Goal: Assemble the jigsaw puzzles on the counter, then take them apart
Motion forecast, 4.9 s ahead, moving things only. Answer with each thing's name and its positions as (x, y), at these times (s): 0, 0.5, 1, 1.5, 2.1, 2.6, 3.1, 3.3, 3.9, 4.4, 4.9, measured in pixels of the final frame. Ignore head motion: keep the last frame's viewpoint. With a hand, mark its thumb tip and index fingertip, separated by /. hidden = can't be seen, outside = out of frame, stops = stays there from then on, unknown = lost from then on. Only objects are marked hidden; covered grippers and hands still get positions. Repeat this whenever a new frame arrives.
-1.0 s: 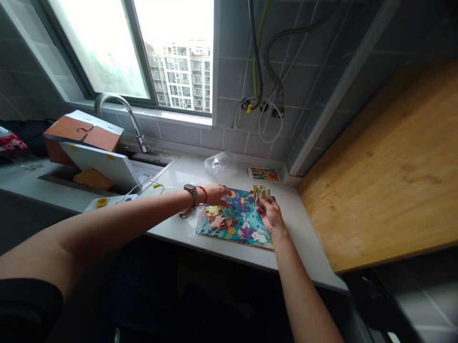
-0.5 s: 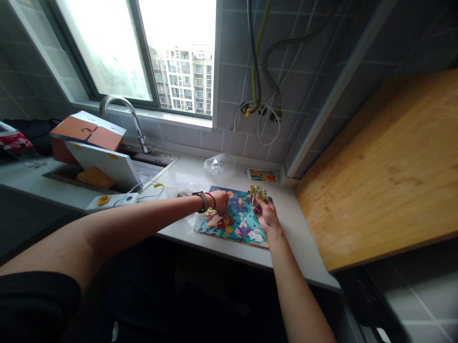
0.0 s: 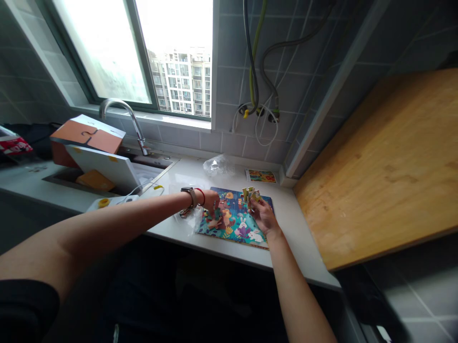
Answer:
clear plastic bag of puzzle pieces: (188, 213) (188, 213) (188, 213) (188, 213) (188, 213) (184, 202) (181, 198) (182, 202) (185, 211) (179, 191) (187, 177)
stack of yellow-green puzzle pieces: (251, 196) (275, 194) (274, 192) (240, 204) (247, 200) (181, 221) (179, 197) hidden hidden hidden hidden
left hand: (212, 220)/(217, 208) (210, 229)/(219, 213) (212, 227)/(216, 211) (236, 210)/(236, 201) (223, 208)/(227, 199) (176, 210)/(170, 219) (162, 202)/(157, 213) (154, 202)/(152, 214) (170, 207)/(176, 205) (166, 184)/(170, 183) (185, 171)/(184, 170)
right hand: (251, 198)/(252, 196) (277, 192)/(278, 193) (272, 192)/(271, 194) (236, 212)/(237, 204) (246, 199)/(249, 193) (179, 218)/(182, 207) (180, 192)/(187, 185) (201, 212)/(197, 208) (196, 201)/(195, 202) (231, 196)/(234, 192) (224, 199)/(226, 193)

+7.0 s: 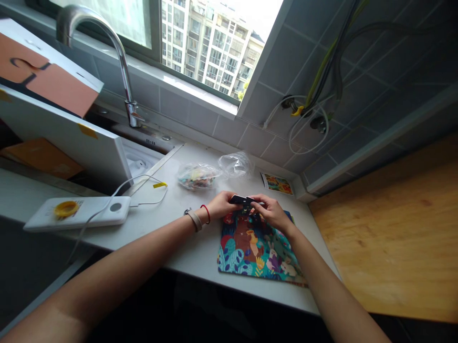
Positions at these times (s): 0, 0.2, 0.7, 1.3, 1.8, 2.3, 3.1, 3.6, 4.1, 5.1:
clear plastic zip bag: (235, 166) (235, 166) (235, 166) (235, 166) (235, 166) (235, 166) (235, 166) (235, 166) (222, 158) (261, 180)
bunch of dark blue puzzle pieces: (243, 204) (245, 204) (244, 198) (238, 200) (240, 201) (248, 196) (264, 210) (263, 210) (271, 207) (278, 213)
left hand: (244, 209)/(242, 207) (243, 209)/(240, 207) (247, 199)/(244, 198) (246, 192)/(245, 192) (248, 193)/(243, 190) (256, 178)/(251, 176) (269, 200)/(270, 190) (272, 208)/(271, 183) (238, 175)/(238, 168) (263, 188)/(255, 190)
right hand: (250, 205)/(246, 198) (257, 215)/(254, 199) (246, 210)/(245, 205) (255, 209)/(256, 214) (250, 212)/(251, 213) (261, 204)/(260, 200) (275, 196)/(263, 205) (265, 200)/(262, 201) (277, 197)/(274, 194) (277, 208)/(271, 202)

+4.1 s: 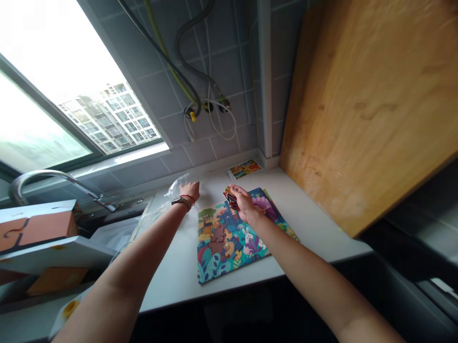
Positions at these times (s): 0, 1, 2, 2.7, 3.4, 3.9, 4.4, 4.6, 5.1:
clear plastic zip bag: (180, 187) (202, 186) (201, 200) (193, 203) (195, 206) (198, 202) (202, 204) (202, 204) (207, 205)
bunch of dark blue puzzle pieces: (231, 198) (225, 203) (203, 206) (192, 209) (192, 211) hidden hidden hidden hidden
left hand: (199, 190)/(199, 183) (202, 193)/(198, 199) (191, 206)/(189, 209) (185, 207)/(187, 211) (186, 207)/(187, 212) (191, 209)/(193, 212) (202, 218)/(205, 217) (203, 218)/(206, 218) (214, 225)/(211, 222)
right hand: (229, 188)/(229, 185) (221, 200)/(214, 199) (210, 215)/(203, 211) (203, 225)/(209, 219) (239, 259)/(227, 240) (200, 218)/(215, 209) (212, 277)/(203, 249) (216, 292)/(201, 252) (210, 281)/(201, 262)

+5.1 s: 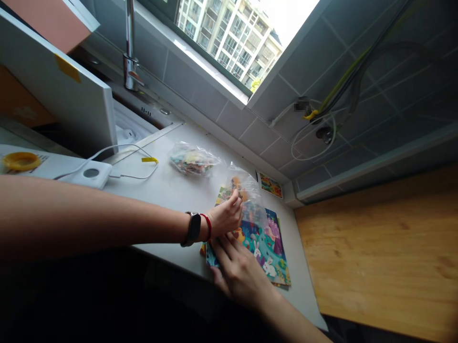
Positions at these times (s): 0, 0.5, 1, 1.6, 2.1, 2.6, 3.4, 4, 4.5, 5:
bunch of teal leaf-pattern puzzle pieces: (213, 254) (215, 252) (218, 248) (228, 233) (240, 240) (235, 236) (220, 239) (232, 238) (240, 235) (249, 203)
left hand: (239, 217)/(236, 210) (233, 215)/(231, 212) (234, 216)/(230, 212) (227, 208)/(225, 209) (227, 207)/(225, 208) (227, 207)/(225, 207) (228, 207)/(226, 204) (226, 205)/(227, 203) (231, 192)/(225, 195) (233, 194)/(228, 197)
right hand: (212, 267)/(211, 240) (219, 258)/(206, 245) (229, 249)/(219, 239) (239, 241)/(228, 227) (235, 243)/(229, 226) (225, 252)/(227, 228) (216, 255)/(211, 232) (230, 256)/(227, 232) (230, 247)/(233, 231) (241, 196)/(246, 184)

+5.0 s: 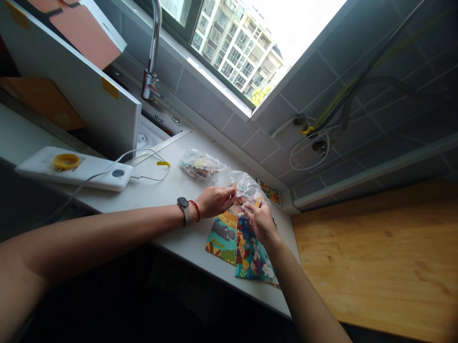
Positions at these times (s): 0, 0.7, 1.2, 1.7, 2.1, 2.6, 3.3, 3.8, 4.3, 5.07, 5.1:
left hand: (237, 197)/(231, 200) (236, 199)/(230, 202) (232, 205)/(229, 206) (230, 206)/(227, 207) (228, 205)/(225, 206) stops
right hand: (243, 200)/(248, 189) (245, 284)/(240, 243) (243, 282)/(237, 237) (244, 280)/(237, 234) (244, 277)/(241, 240) (250, 268)/(245, 249) (251, 225)/(250, 219) (247, 213)/(246, 206) (246, 207)/(241, 205) (253, 255)/(254, 237) (249, 263)/(253, 240)

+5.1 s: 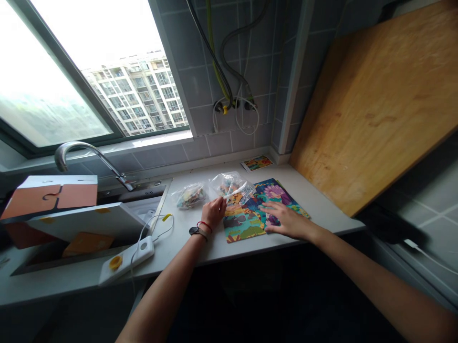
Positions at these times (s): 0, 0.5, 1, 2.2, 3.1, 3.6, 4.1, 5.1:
right hand: (264, 226)/(257, 209) (269, 230)/(262, 220) (269, 229)/(261, 221) (269, 227)/(262, 227) unknown

